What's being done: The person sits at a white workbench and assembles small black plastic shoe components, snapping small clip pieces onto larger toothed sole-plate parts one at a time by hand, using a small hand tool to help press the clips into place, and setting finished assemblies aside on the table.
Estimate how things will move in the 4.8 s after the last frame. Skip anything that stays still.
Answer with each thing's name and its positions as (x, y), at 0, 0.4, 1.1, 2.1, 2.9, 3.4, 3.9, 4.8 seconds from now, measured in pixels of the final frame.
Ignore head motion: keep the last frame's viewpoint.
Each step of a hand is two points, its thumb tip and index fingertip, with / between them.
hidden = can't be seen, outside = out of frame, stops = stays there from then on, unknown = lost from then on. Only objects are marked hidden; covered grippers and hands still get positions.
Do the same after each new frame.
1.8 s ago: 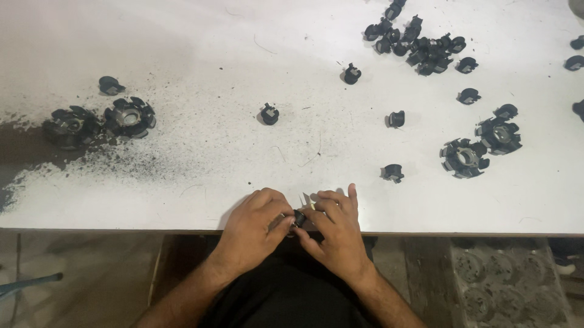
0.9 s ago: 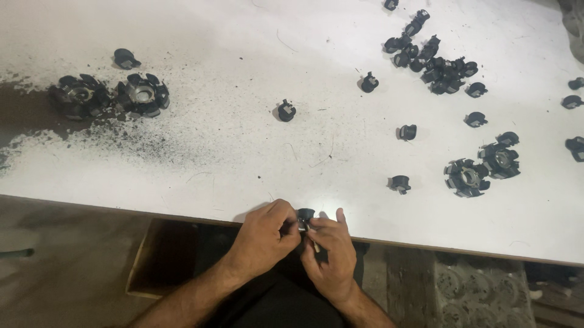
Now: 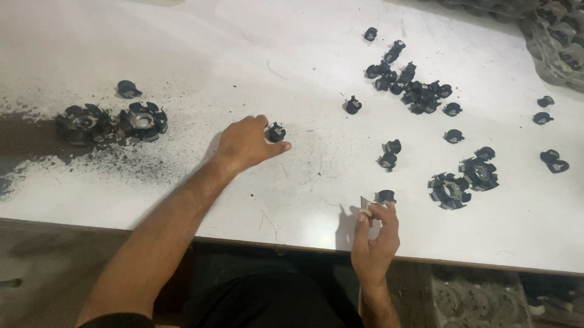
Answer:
small black plastic clip: (276, 133) (296, 208) (278, 217) (296, 227) (297, 234) stops
small blade tool with pale handle: (368, 208) (339, 210) (306, 225) (318, 215) (323, 237) (304, 260) stops
left hand: (285, 148)/(264, 132) (301, 218)/(291, 204) (276, 247)/(272, 241) (303, 242)/(294, 221) (288, 250)/(287, 237) (287, 244)/(287, 240) (288, 247)/(288, 239) (284, 246)/(282, 240)
right hand: (363, 215)/(371, 207) (331, 232)/(329, 218) (294, 245)/(300, 236) (296, 249)/(307, 221) (310, 253)/(312, 242) (298, 259)/(303, 252) stops

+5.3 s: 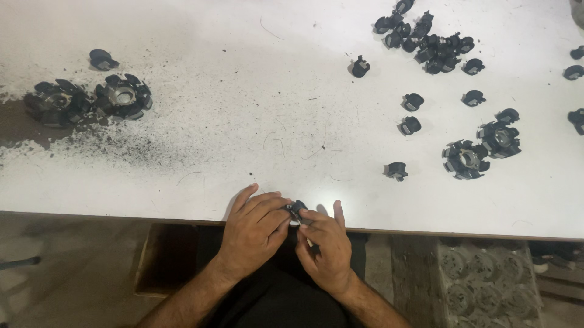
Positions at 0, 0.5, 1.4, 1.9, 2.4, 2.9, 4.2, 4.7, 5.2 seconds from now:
small black plastic clip: (297, 210) (296, 207) (294, 208) (287, 211) (288, 215) (297, 211) (477, 73) stops
black toothed ring with metal hub: (123, 97) (123, 97) (123, 97) (123, 97) (123, 97) (123, 97) (120, 94) (221, 146) (275, 166)
black toothed ring with metal hub: (57, 103) (57, 103) (57, 103) (57, 103) (57, 103) (57, 103) hidden (59, 101) (191, 108)
small blade tool with pale handle: (307, 239) (308, 232) (313, 194) (307, 196) (309, 199) (315, 205) (362, 181) stops
left hand: (287, 220)/(288, 216) (288, 217)/(289, 213) (284, 217)/(282, 210) (282, 218)/(281, 213) (278, 216)/(277, 214) (285, 220)/(279, 219) (128, 98)/(59, 65) (114, 109)/(20, 69) (303, 198)/(264, 136)
right hand: (300, 234)/(302, 230) (301, 227)/(302, 223) (294, 221)/(302, 201) (290, 225)/(297, 206) (291, 229)/(296, 209) (305, 227)/(308, 212) (363, 187)/(368, 182) stops

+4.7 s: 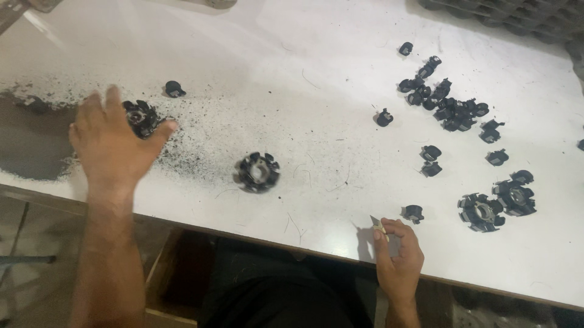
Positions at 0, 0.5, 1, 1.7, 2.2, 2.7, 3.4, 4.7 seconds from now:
black toothed ring with metal hub: (256, 172) (302, 196) (325, 226) (323, 232) (326, 233) (328, 237) (327, 235) (325, 231)
black toothed ring with metal hub: (137, 119) (237, 137) stops
small blade tool with pale handle: (380, 227) (380, 225) (372, 225) (345, 238) (345, 250) (343, 252) (344, 249) (340, 237)
left hand: (175, 130)/(114, 93) (323, 230)/(295, 168) (312, 250)/(323, 193) (275, 246)/(275, 233) (327, 245)/(324, 227) (326, 242)/(325, 231) (325, 236)/(324, 230) (317, 230)/(309, 219)
right hand: (378, 231)/(384, 228) (379, 230)/(385, 227) (368, 229)/(375, 227) (341, 239)/(348, 237) (340, 251)/(349, 244) (338, 250)/(345, 244) (339, 249)/(346, 242) (335, 234)/(342, 230)

